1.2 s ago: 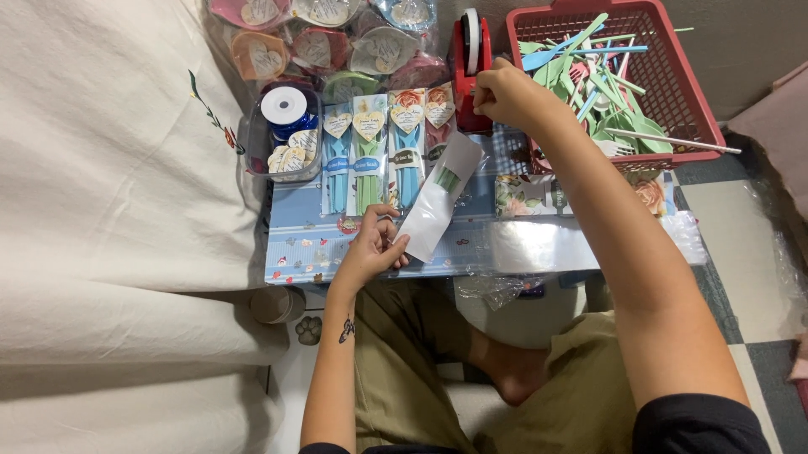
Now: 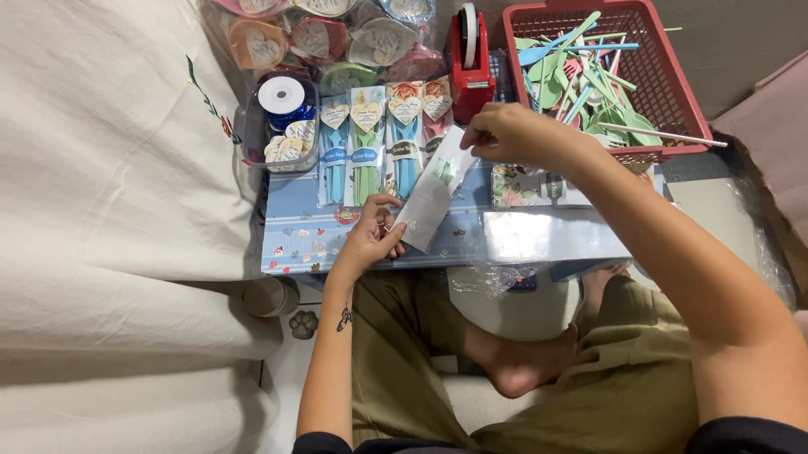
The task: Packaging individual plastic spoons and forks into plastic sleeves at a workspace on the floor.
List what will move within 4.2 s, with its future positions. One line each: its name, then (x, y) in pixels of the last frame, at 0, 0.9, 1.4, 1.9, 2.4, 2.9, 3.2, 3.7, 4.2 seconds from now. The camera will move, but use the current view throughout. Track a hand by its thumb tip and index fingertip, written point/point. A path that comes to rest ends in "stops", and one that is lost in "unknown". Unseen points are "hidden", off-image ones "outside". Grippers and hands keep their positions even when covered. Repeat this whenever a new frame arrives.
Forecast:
plastic sleeve with white card and green cutlery: (437, 189) (439, 185) (439, 185) (437, 183) (439, 180) (448, 176) (458, 174) (467, 172) (466, 174)
left hand: (404, 226)/(400, 202) (401, 222)/(393, 190) (399, 222)/(403, 192) (399, 223)/(401, 193) (398, 223)/(397, 195) (397, 221)/(396, 198) (402, 220)/(405, 193) (418, 211)/(425, 190) (422, 215)/(425, 179)
right hand: (473, 158)/(472, 150) (459, 231)/(418, 211) (469, 226)/(421, 222) (465, 229)/(421, 220) (461, 230)/(422, 217) (470, 208)/(424, 194) (475, 203)/(425, 186) (467, 205)/(436, 200) (481, 204)/(432, 193)

